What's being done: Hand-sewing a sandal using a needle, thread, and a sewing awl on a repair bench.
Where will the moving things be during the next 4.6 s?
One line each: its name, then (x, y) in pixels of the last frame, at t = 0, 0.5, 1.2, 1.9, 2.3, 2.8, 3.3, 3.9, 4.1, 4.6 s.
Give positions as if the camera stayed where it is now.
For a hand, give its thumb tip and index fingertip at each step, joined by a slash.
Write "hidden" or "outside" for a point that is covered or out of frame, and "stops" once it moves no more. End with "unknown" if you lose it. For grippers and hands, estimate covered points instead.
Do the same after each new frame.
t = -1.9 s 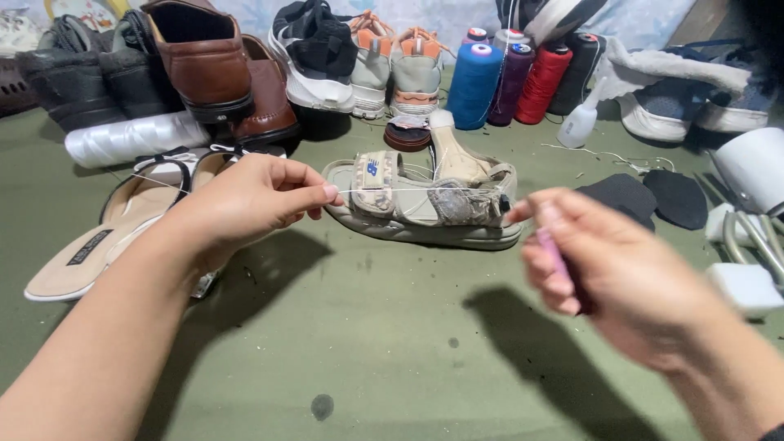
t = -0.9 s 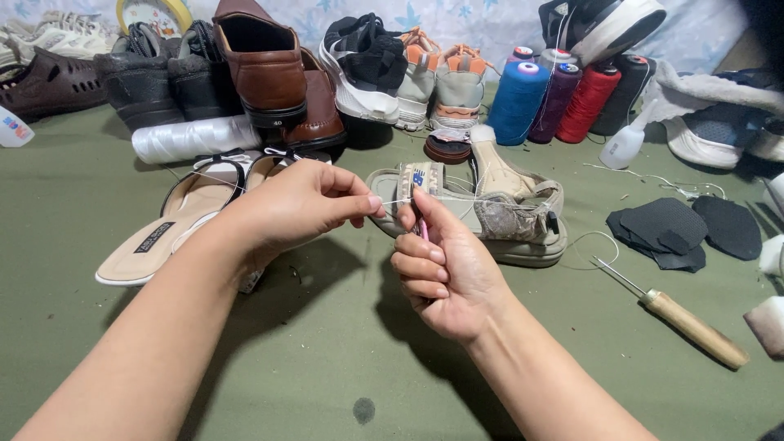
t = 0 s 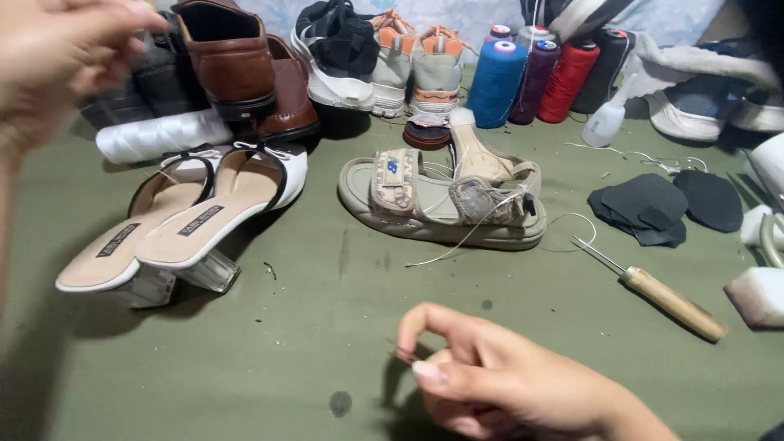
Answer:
beige strap sandal: (443, 202) (443, 202) (443, 202) (443, 202) (443, 202) (443, 202) (443, 202) (454, 205) (453, 203) (467, 255)
pink thread snips: (409, 359) (659, 199) (657, 212) stops
wooden-handled sewing awl: (662, 295) (662, 295) (662, 295) (662, 295) (662, 295) (662, 295) (662, 295) (733, 347) outside outside
length of white thread: (466, 239) (466, 239) (461, 293) (581, 229) (636, 200) (627, 210) stops
left hand: (164, 24)/(155, 28) (315, 135)/(314, 119) (358, 276)/(355, 293) (445, 330)/(439, 307) (443, 206)/(442, 188) (409, 214)/(402, 180) (441, 228)/(438, 203) (454, 235)/(445, 222) (450, 218)/(444, 218) (458, 237)/(438, 243)
right hand: (420, 375)/(407, 363) (631, 205)/(659, 198) (588, 376)/(536, 352) unknown

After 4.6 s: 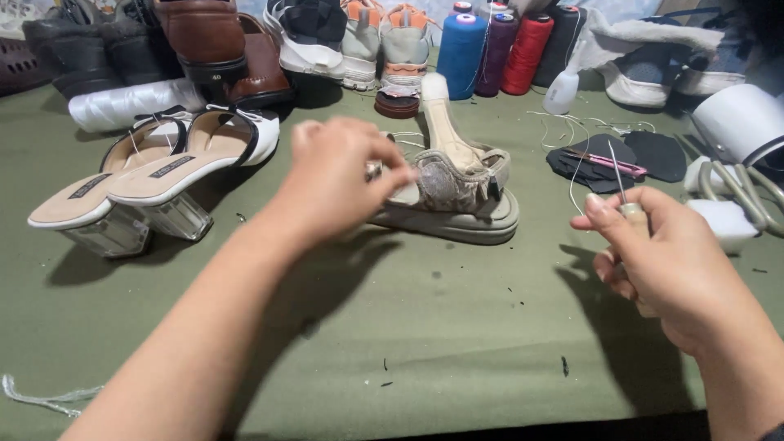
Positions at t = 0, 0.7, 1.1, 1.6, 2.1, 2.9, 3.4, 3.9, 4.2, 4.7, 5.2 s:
beige strap sandal: (431, 194) (415, 191) (433, 228) (471, 212) (410, 166) (455, 176) (472, 223) (469, 218) (465, 208) (465, 209) (468, 148)
wooden-handled sewing awl: (633, 220) (519, 166) (555, 179) (576, 136) (467, 145) (601, 142) (639, 164) (650, 171) (574, 227) (494, 253) (519, 159)
left hand: (422, 175)/(405, 185) (386, 161)/(307, 155) (390, 174)/(303, 182) (424, 186)/(387, 142) (431, 190)/(378, 119) (436, 202)/(417, 170) (437, 248)/(428, 210) (417, 278)/(413, 229) (391, 239)/(390, 242) (389, 250)/(404, 238) (444, 138)/(421, 142)
right hand: (588, 196)/(592, 223) (509, 154)/(519, 181) (523, 180)/(521, 237) (509, 160)/(552, 151) (452, 146)/(466, 139) (575, 129)/(581, 132) (614, 164)/(615, 171) (621, 160)/(647, 156) (570, 237)/(553, 215) (493, 274)/(483, 241) (530, 169)/(502, 122)

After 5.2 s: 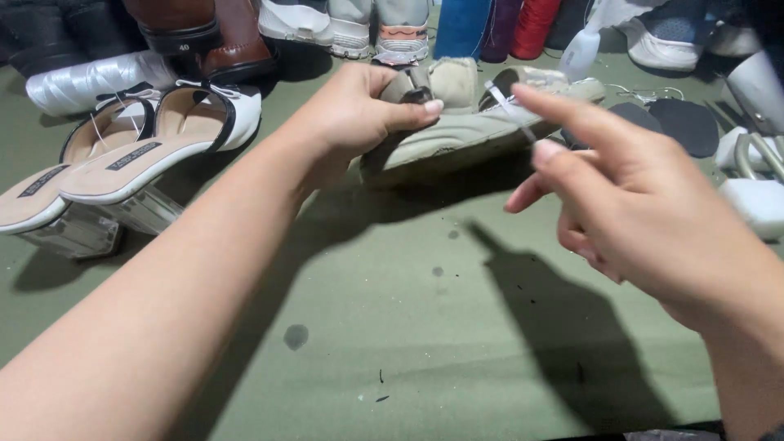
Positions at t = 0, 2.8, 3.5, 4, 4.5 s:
beige strap sandal: (472, 123) (475, 130) (484, 137) (480, 138) (477, 142)
wooden-handled sewing awl: (545, 149) hidden hidden (540, 201) (496, 212)
left hand: (444, 111)/(417, 116) (439, 181)/(426, 143) (440, 195)/(427, 147) (437, 199)/(419, 154) (440, 198)/(422, 162)

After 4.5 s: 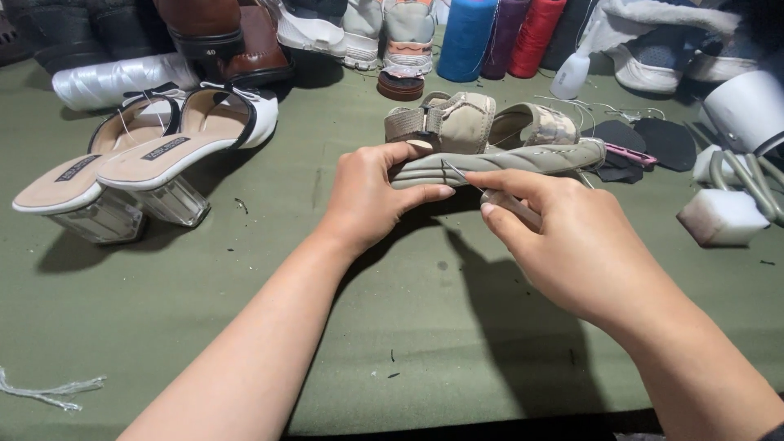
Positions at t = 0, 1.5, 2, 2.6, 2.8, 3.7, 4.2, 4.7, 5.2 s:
beige strap sandal: (488, 145) (490, 136) (489, 133) (464, 133) (464, 132) (475, 139) (431, 125) (447, 129) (476, 127)
wooden-handled sewing awl: (507, 205) (515, 189) (516, 184) (488, 162) (489, 160) (466, 132) (464, 140) (462, 147) (458, 175)
left hand: (453, 194)/(436, 162) (451, 180)/(436, 150) (450, 178)/(433, 149) (454, 186)/(430, 152) (454, 186)/(433, 152) (454, 172)/(429, 146) (446, 172)/(425, 141) (449, 179)/(430, 146) (442, 172)/(427, 142)
right hand: (491, 209)/(466, 184) (497, 191)/(471, 173) (497, 188)/(475, 171) (493, 163)/(477, 164) (498, 159)/(475, 167) (493, 119)/(475, 142) (474, 145)/(487, 164) (480, 147)/(477, 155) (451, 190)/(458, 176)

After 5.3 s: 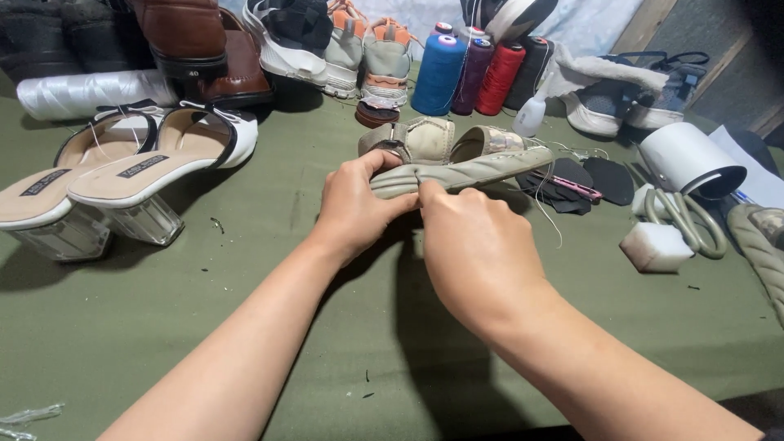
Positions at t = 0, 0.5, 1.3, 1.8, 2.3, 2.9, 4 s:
beige strap sandal: (453, 159) (424, 156) (452, 150) (450, 150) (450, 152) (452, 156) (440, 149)
wooden-handled sewing awl: (419, 184) (435, 172) (426, 185) (426, 187) (434, 197) (444, 209) (432, 185)
right hand: (436, 216)/(437, 206) (446, 173)/(444, 175) (458, 197)/(451, 204) (446, 191)/(437, 211) (440, 207)/(440, 204) (446, 225)/(432, 198) (445, 186)/(434, 189)

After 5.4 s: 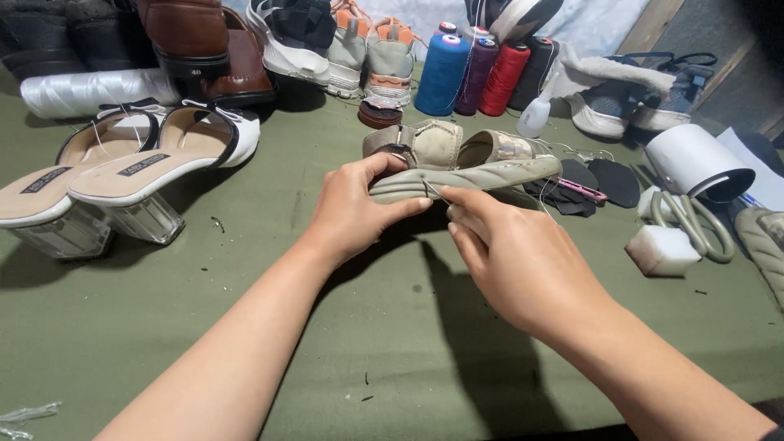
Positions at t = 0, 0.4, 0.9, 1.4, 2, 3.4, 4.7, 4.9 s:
beige strap sandal: (459, 163) (456, 157) (437, 142) (455, 153) (446, 145) (412, 150) (451, 154) (446, 145)
wooden-handled sewing awl: (458, 213) (460, 210) (421, 173) (424, 180) (446, 183) hidden hidden hidden
left hand: (427, 206)/(409, 177) (425, 199)/(406, 178) (420, 190)/(402, 172) (422, 191)/(404, 172) (421, 192)/(404, 165) (415, 190)/(398, 161) stops
right hand: (458, 227)/(444, 196) (461, 222)/(457, 199) (458, 202)/(463, 187) (465, 222)/(455, 214) (448, 188)/(450, 186) (444, 166)/(440, 168) (428, 205)/(435, 208) (432, 200)/(437, 191)

